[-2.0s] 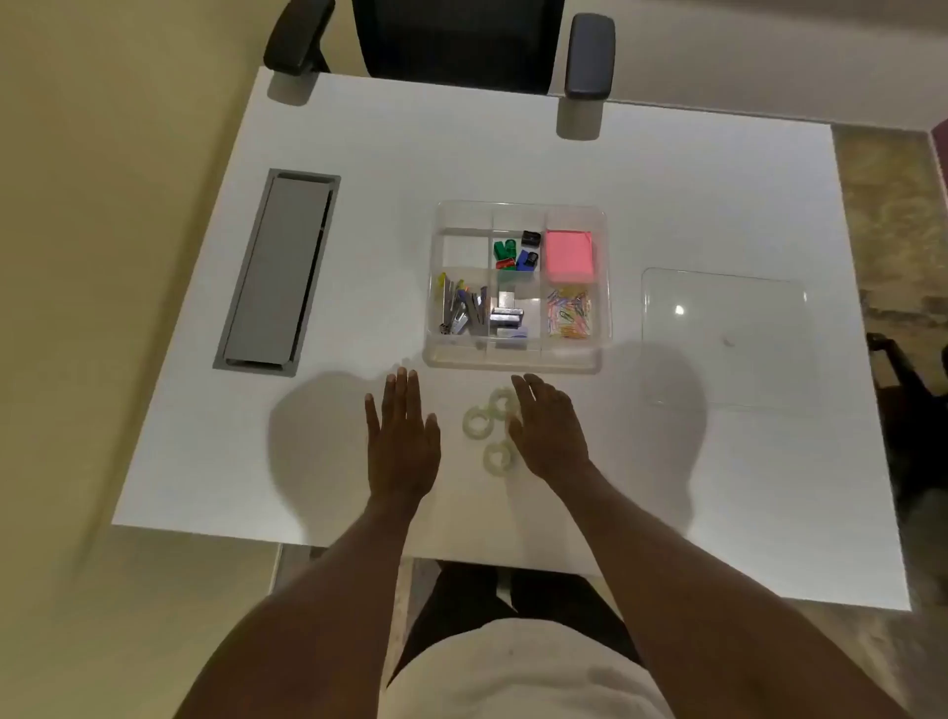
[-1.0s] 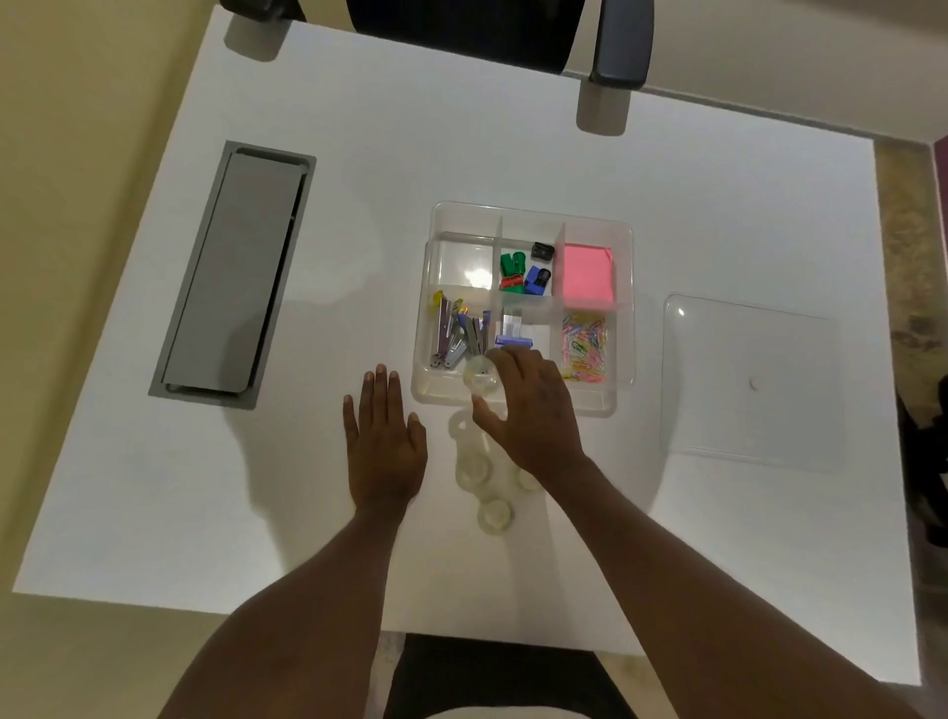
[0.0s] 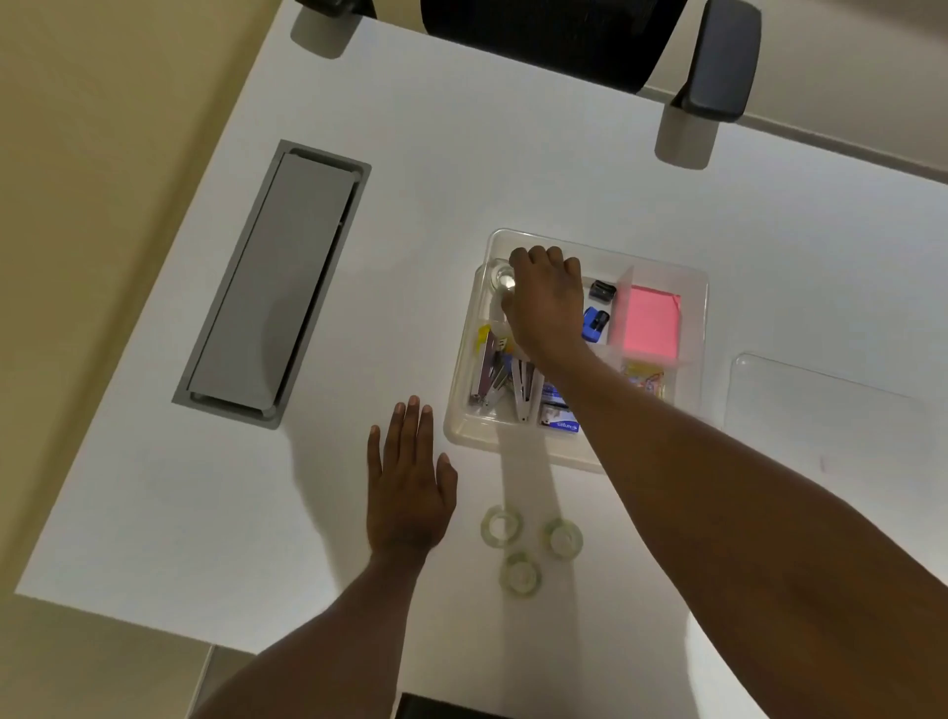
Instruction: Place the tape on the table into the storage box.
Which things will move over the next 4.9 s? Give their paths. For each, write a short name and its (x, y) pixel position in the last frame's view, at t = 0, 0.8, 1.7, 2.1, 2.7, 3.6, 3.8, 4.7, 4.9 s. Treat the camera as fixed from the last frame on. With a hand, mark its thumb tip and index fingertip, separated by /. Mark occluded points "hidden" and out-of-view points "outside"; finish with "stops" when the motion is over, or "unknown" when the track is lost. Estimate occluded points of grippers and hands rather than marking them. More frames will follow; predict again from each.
clear tape roll: (501, 526) (501, 525) (522, 326) (503, 295) stops
clear tape roll: (561, 538) (561, 538) (561, 538) (561, 538) (561, 538) (561, 544) (559, 531) (535, 280) (528, 280)
right hand: (523, 287)/(522, 275) (481, 539)/(515, 490) (509, 347)/(531, 307) (496, 299)/(522, 275) (508, 325)/(516, 320) (560, 574)/(566, 523) (552, 557)/(569, 511) (545, 293)/(547, 264) (548, 288)/(543, 266)

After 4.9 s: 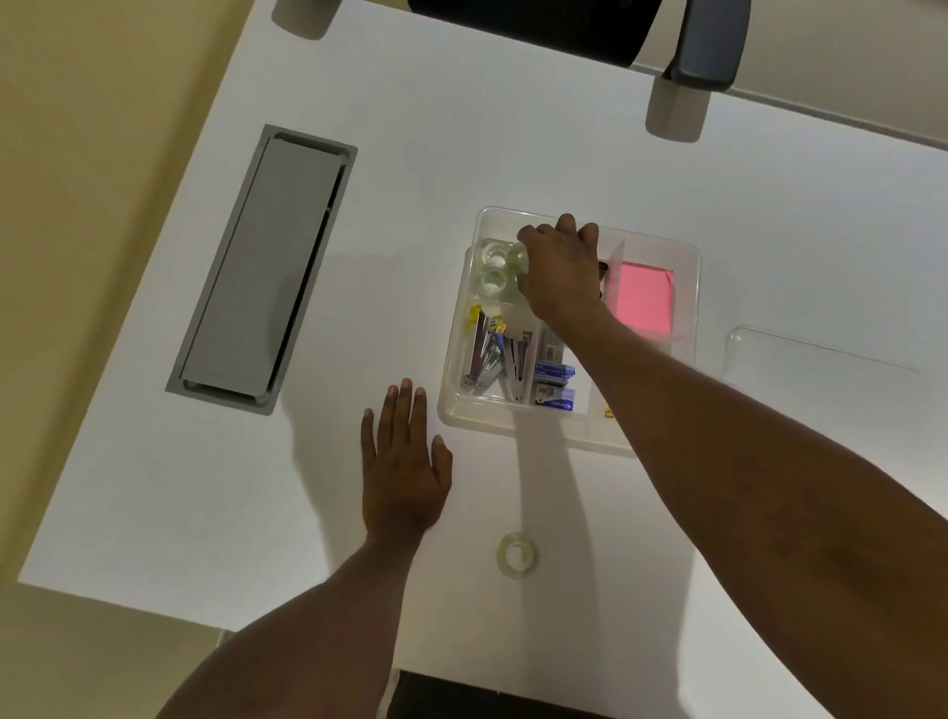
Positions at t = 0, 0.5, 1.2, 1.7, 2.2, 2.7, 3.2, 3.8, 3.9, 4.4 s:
clear tape roll: (517, 554) (517, 554) (517, 554) (519, 547) (530, 376) (516, 271) (512, 271) hidden hidden hidden
right hand: (538, 267)/(533, 244) (533, 272)/(527, 250) (489, 540)/(522, 504) (503, 568)/(527, 530) (512, 390)/(542, 353) (504, 277)/(534, 257) (497, 277)/(536, 257) (529, 261)/(490, 249) (528, 259)/(485, 249) (524, 237)/(494, 231)

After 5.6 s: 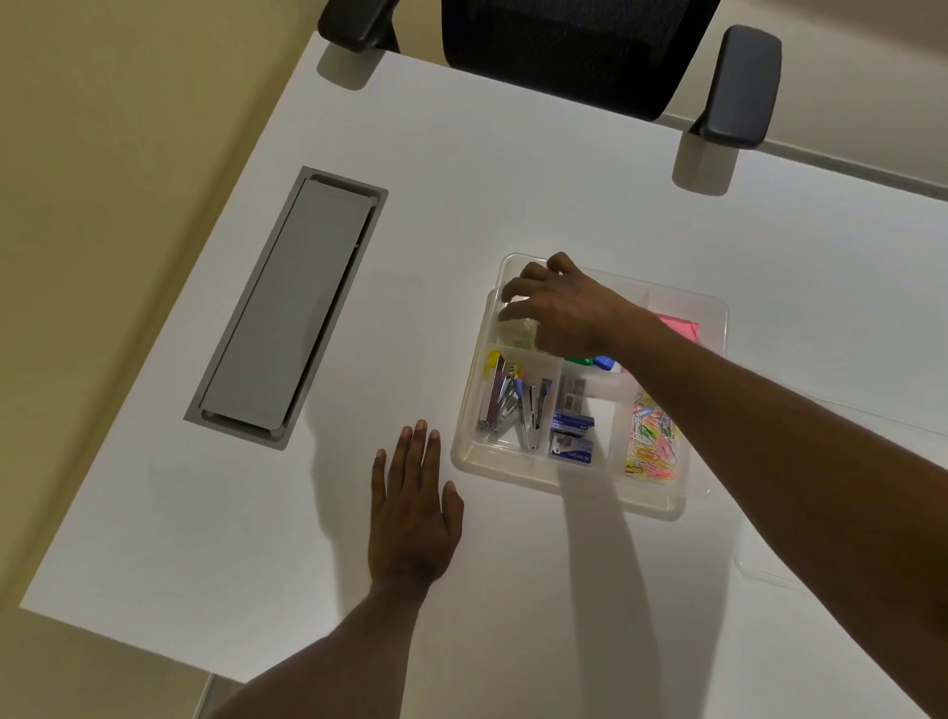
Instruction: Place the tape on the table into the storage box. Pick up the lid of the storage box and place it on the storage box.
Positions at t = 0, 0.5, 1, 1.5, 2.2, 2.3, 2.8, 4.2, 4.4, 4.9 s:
left hand: (448, 481)/(431, 432) (447, 483)/(430, 432) (449, 482)/(431, 431) (449, 483)/(432, 434) (449, 481)/(432, 433) (449, 481)/(430, 433) (450, 481)/(432, 434) (450, 535)/(431, 469) (450, 539)/(433, 470) (598, 603)/(592, 549)
right hand: (543, 329)/(507, 313) (532, 325)/(504, 320) (536, 335)/(516, 329) (532, 335)/(518, 334) (540, 338)/(515, 333) (540, 335)/(515, 329) (551, 326)/(529, 307) outside/(584, 661) (637, 669)/(636, 605) (781, 646)/(765, 607)

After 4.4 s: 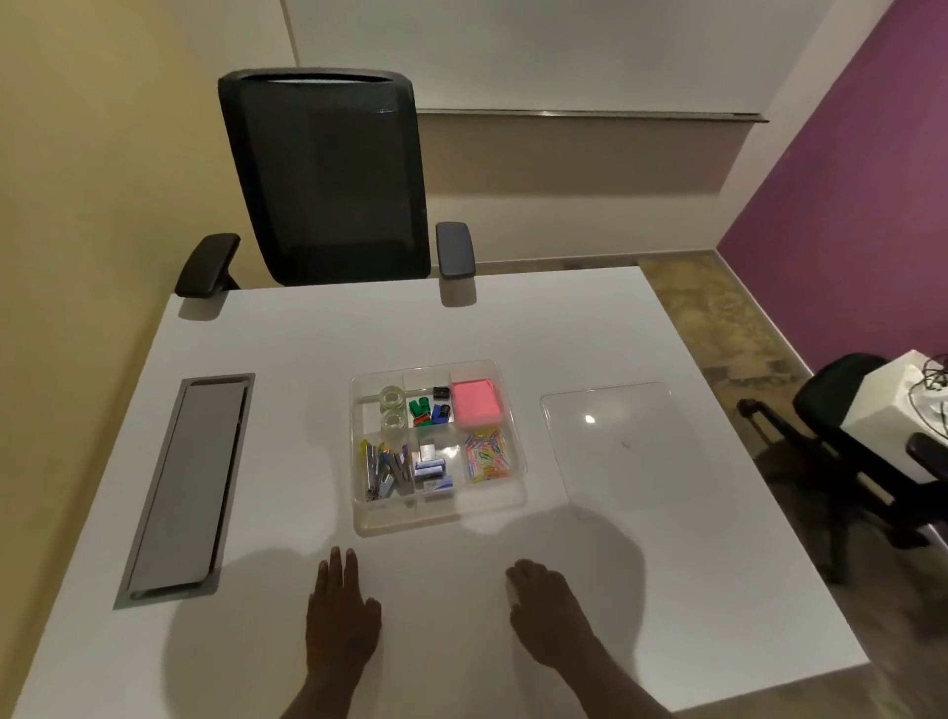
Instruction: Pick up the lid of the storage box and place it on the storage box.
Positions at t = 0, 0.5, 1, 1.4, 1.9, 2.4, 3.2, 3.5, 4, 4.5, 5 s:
clear plastic lid: (625, 445) (625, 445) (625, 445) (620, 448) (630, 462) (595, 409) (465, 356) (439, 392) (435, 432) stops
left hand: (371, 587)/(343, 542) (488, 575)/(475, 544) (597, 504)/(570, 483) (591, 474)/(554, 460) (571, 462)/(569, 455) (523, 422)/(518, 419) (344, 372)/(357, 369) (330, 399)/(336, 397) (349, 438)/(343, 437) (356, 430)/(348, 432) (357, 428)/(350, 430)
right hand: (522, 598)/(510, 560) (596, 535)/(584, 519) (699, 472)/(695, 453) (700, 447)/(705, 428) (710, 438)/(708, 437) (688, 393)/(680, 395) (569, 330)/(553, 339) (524, 361)/(529, 374) (514, 413)/(518, 414) stops

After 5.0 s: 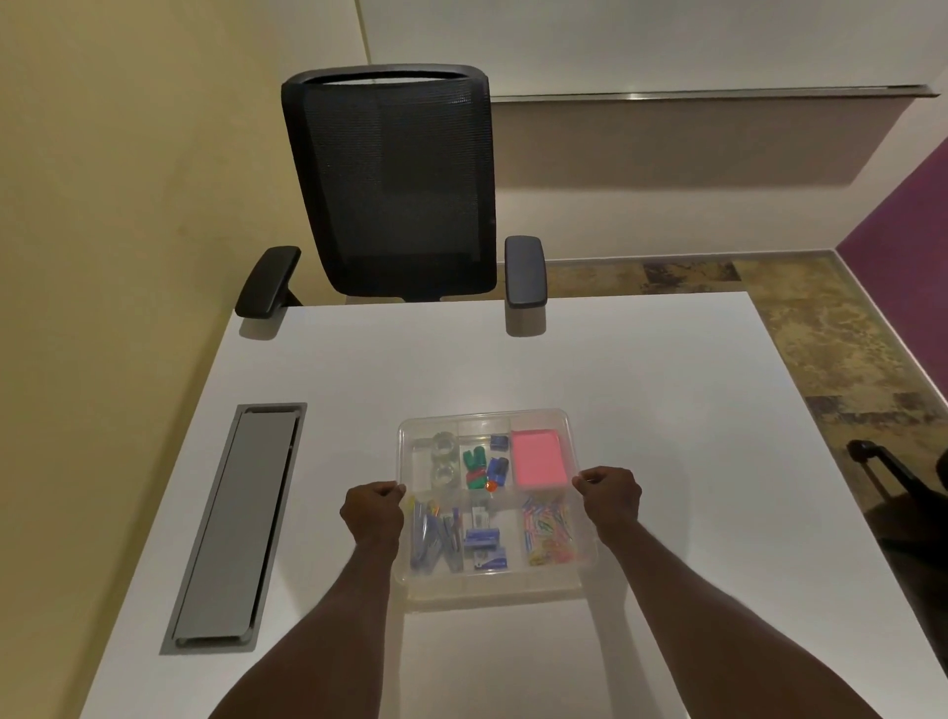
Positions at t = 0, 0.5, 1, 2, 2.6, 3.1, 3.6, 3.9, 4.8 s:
clear plastic lid: (490, 489) (497, 493) (501, 496) (502, 498) (503, 507) (504, 516) (506, 514) (507, 513) (505, 505)
clear compartment storage box with stationery: (490, 503) (490, 503) (490, 503) (490, 503) (490, 503) (490, 503) (490, 503) (490, 503) (506, 519)
left hand: (404, 489)/(397, 489) (411, 498)/(407, 500) (451, 462)/(421, 427) (465, 488)/(437, 441) (459, 580)/(442, 531) (487, 628)/(440, 560) (492, 628)/(440, 559) (503, 572)/(470, 524) (408, 464)/(417, 482)
right hand: (576, 481)/(581, 482) (590, 488)/(587, 490) (556, 460)/(562, 421) (553, 464)/(552, 422) (575, 582)/(580, 534) (581, 628)/(585, 556) (562, 656)/(587, 566) (570, 633)/(588, 567) (584, 445)/(578, 473)

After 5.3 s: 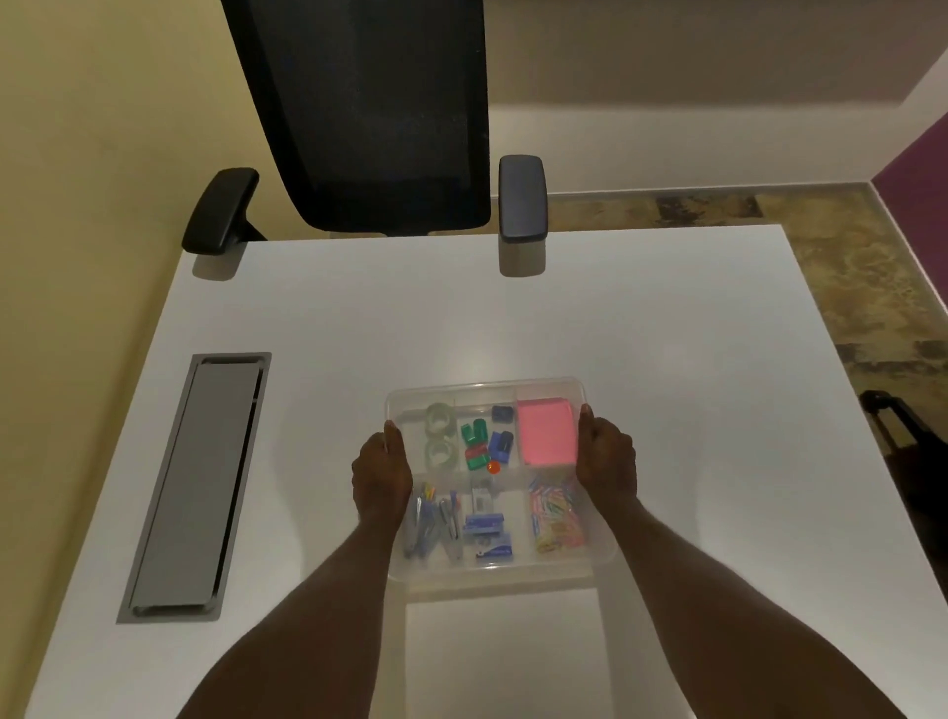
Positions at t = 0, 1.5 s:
clear plastic lid: (493, 470) (495, 437)
clear compartment storage box with stationery: (495, 483) (495, 450)
left hand: (384, 424)/(400, 459) (480, 519)/(458, 469)
right hand: (590, 408)/(580, 445) (512, 529)/(515, 480)

